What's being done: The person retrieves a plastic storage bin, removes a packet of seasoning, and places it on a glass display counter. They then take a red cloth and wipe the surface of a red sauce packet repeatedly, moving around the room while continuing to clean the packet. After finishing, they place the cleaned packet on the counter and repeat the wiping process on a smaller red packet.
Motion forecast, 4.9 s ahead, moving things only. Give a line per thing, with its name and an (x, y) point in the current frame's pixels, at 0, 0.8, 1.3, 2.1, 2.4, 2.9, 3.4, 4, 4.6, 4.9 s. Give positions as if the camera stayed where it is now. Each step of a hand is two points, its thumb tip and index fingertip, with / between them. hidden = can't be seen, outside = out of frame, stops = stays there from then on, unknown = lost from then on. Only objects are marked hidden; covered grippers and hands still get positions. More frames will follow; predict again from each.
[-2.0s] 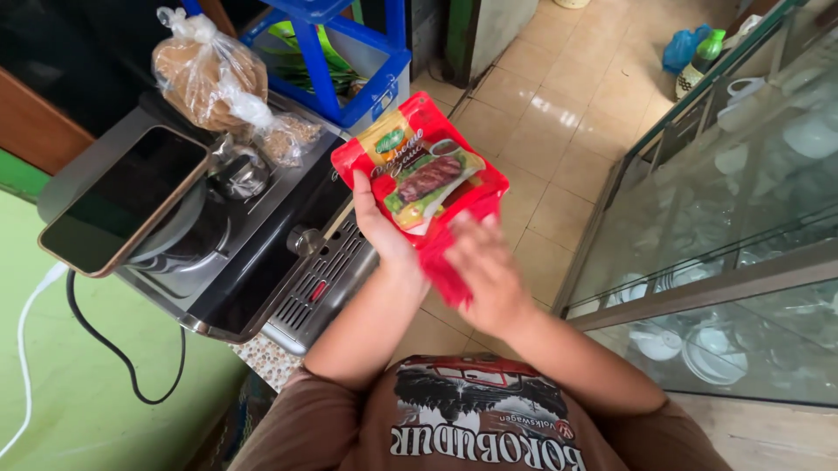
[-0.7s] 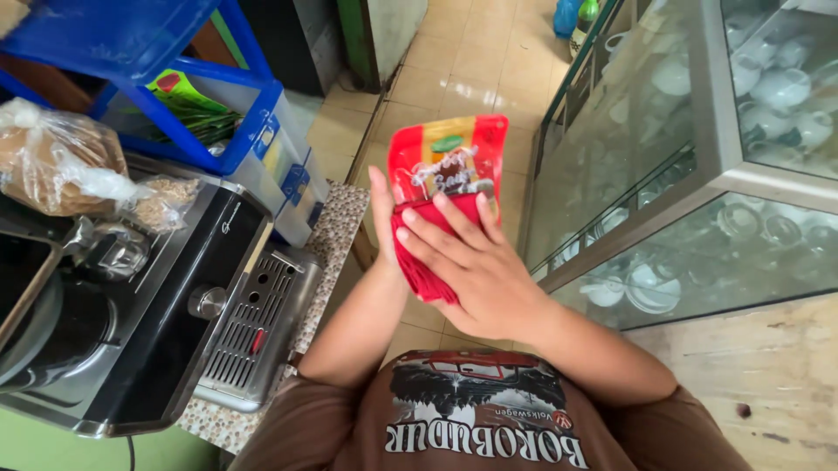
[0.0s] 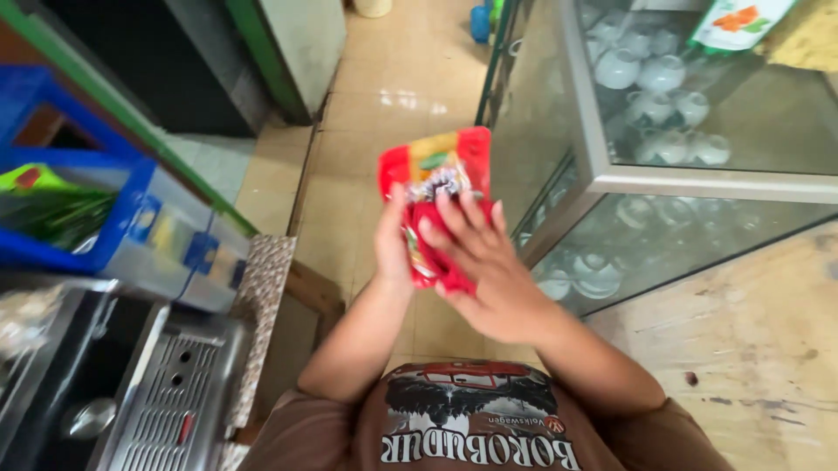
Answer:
large red barbecue sauce pouch: (437, 200) (640, 116) (563, 146) (559, 104) (545, 84) (599, 55) (690, 31) (734, 32) (749, 14) (770, 1)
folded red cloth: (448, 246) (686, 168) (557, 129) (594, 82) (582, 94) (615, 110) (758, 2) outside outside outside
left hand: (388, 174)/(427, 169) (672, 157)/(616, 64) (510, 107)/(567, 87) (544, 111)/(583, 102) (513, 63)/(563, 65) (564, 50)/(599, 45) (700, 32)/outside outside outside outside
right hand: (434, 289)/(423, 227) (628, 184)/(649, 170) (538, 156)/(561, 82) (565, 102)/(621, 36) (565, 112)/(614, 61) (591, 130)/(638, 75) (738, 12)/outside outside (821, 5)/outside outside

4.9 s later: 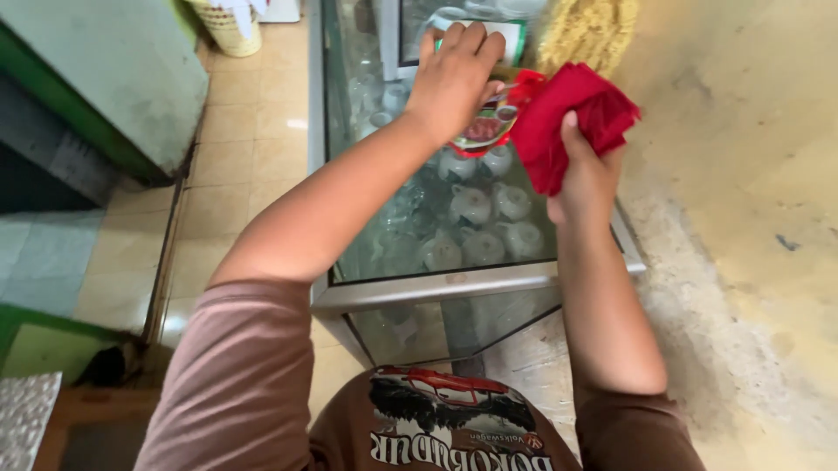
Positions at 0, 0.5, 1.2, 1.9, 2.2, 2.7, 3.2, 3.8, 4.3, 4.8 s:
large red barbecue sauce pouch: (491, 115) (435, 105) hidden hidden hidden hidden hidden hidden hidden hidden
folded red cloth: (568, 120) (327, 254) outside outside hidden hidden hidden hidden hidden hidden
left hand: (491, 84)/(496, 46) (221, 275)/(215, 258) outside unknown
right hand: (576, 121)/(588, 108) (352, 224)/(344, 215) outside unknown

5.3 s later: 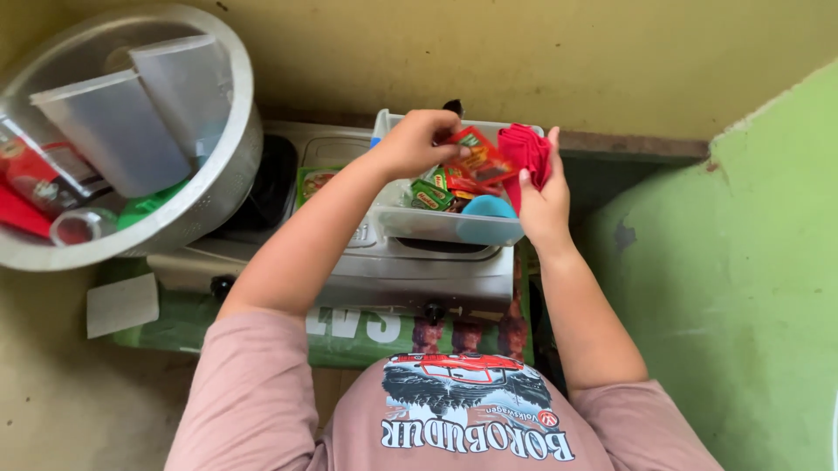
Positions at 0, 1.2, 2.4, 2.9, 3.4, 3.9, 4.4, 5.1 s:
folded red cloth: (525, 160) (180, 438) outside outside outside outside outside outside
small red seasoning packet: (477, 157) outside outside outside outside outside outside outside
left hand: (459, 157)/(455, 145) outside outside outside outside outside outside outside
right hand: (520, 171)/(554, 126) (178, 455)/(168, 405) outside outside outside outside outside outside

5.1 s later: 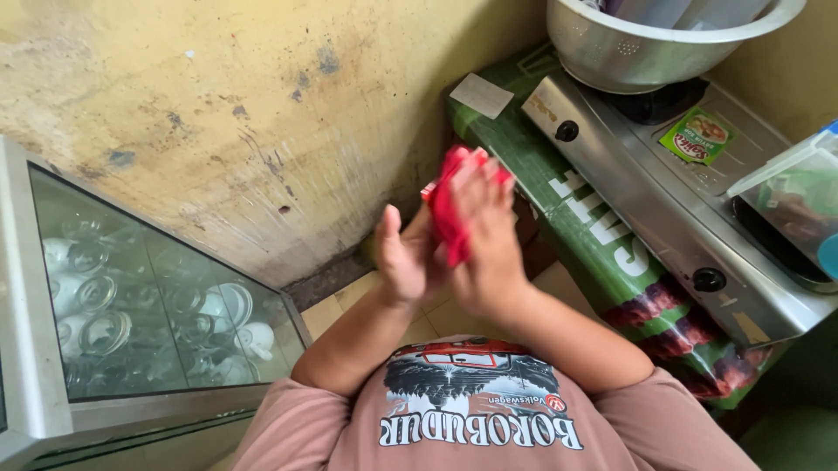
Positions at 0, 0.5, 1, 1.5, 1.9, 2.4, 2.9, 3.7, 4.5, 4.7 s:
folded red cloth: (457, 203) (490, 184) (489, 196) (474, 224) (529, 184) (542, 191) (571, 178) (564, 171) (559, 208) (575, 177)
small red seasoning packet: (432, 199) (463, 239) (459, 230) (510, 182) (500, 225) (557, 156) (538, 186) (529, 177) (571, 154) (547, 176)
left hand: (391, 210)/(458, 170) (409, 222)/(486, 177) (398, 213)/(487, 184) (448, 244)/(474, 205) (432, 204)/(532, 177) (454, 183)/(532, 160) (497, 191)/(551, 150) (467, 185)/(545, 143) (486, 189)/(544, 130) (504, 195)/(552, 129)
right hand: (434, 246)/(450, 181) (471, 229)/(501, 149) (469, 235)/(479, 169) (460, 276)/(449, 201) (524, 211)/(504, 151) (534, 246)/(519, 172) (557, 235)/(571, 152) (564, 217)/(564, 145) (544, 269)/(535, 196) (561, 235)/(570, 158)

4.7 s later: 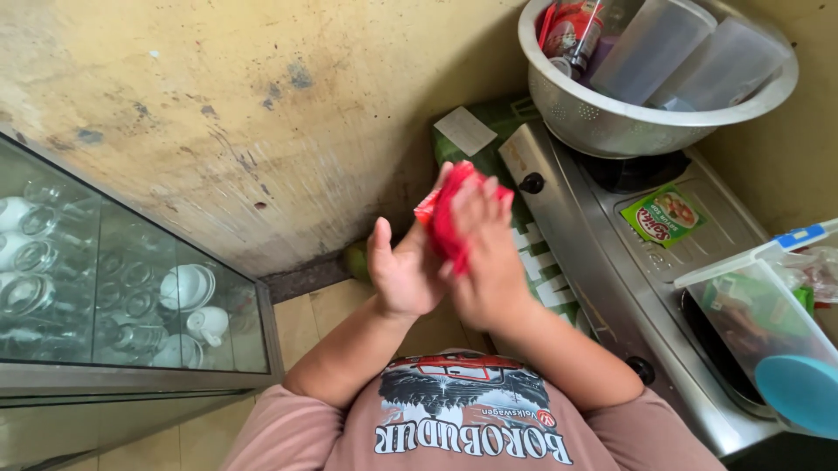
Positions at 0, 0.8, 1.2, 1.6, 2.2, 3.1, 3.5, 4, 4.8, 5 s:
folded red cloth: (458, 215) (474, 208) (475, 204) (463, 226) (463, 240) (441, 220) (371, 234) (297, 283) (244, 266) (265, 266)
small red seasoning packet: (432, 209) (441, 216) (443, 212) (448, 190) (462, 187) (389, 241) (356, 266) (266, 242) (280, 255) (283, 258)
left hand: (379, 221)/(450, 165) (372, 203)/(447, 168) (374, 190)/(455, 163) (400, 204)/(467, 177) (387, 191)/(474, 168) (384, 244)/(448, 227) (297, 253)/(383, 223) (230, 268)/(284, 210) (239, 301)/(268, 243) (212, 303)/(266, 256)
right hand: (439, 269)/(455, 196) (467, 256)/(471, 184) (464, 254)/(474, 177) (447, 284)/(453, 207) (443, 308)/(435, 232) (423, 285)/(422, 194) (363, 296)/(356, 205) (291, 339)/(272, 277) (240, 315)/(237, 240) (249, 310)/(240, 254)

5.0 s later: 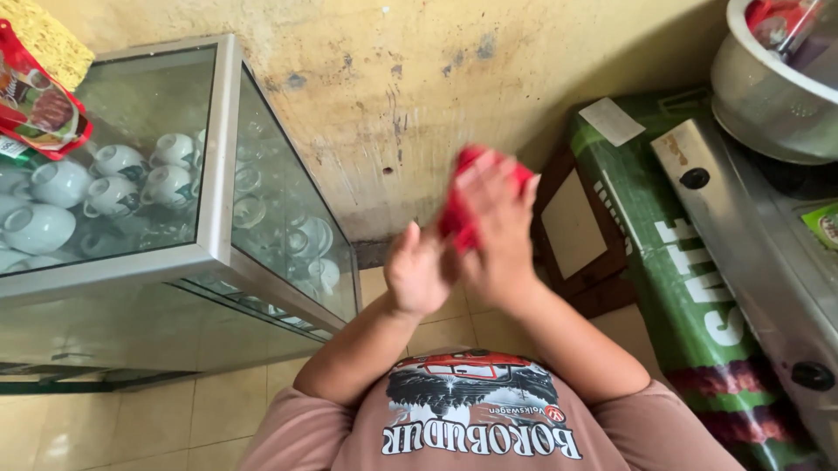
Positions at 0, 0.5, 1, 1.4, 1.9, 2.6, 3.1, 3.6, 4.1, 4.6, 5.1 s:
folded red cloth: (474, 196) (448, 238) (520, 175) (520, 211) (568, 131) (560, 187) (546, 149) (520, 193) (553, 167) (577, 140) (525, 186)
small red seasoning packet: (492, 191) (493, 200) (486, 231) (526, 160) (537, 159) (516, 190) (536, 199) (528, 161) (532, 205) (552, 199) (520, 145)
left hand: (416, 223)/(467, 189) (403, 223)/(472, 192) (439, 229)/(507, 177) (447, 178)/(507, 175) (482, 162)/(523, 109) (540, 195)/(494, 125) (519, 167)/(555, 153) (459, 182)/(522, 161) (482, 197)/(551, 163) (488, 193)/(559, 157) (436, 185)/(519, 149)
right hand: (448, 236)/(457, 180) (415, 300)/(413, 237) (501, 227)/(525, 153) (497, 274)/(492, 209) (571, 178)/(564, 112) (591, 147)/(555, 171) (555, 164)/(534, 124) (516, 247)/(495, 191) (565, 210)/(537, 146) (597, 166)/(555, 128) (521, 233)/(509, 182)

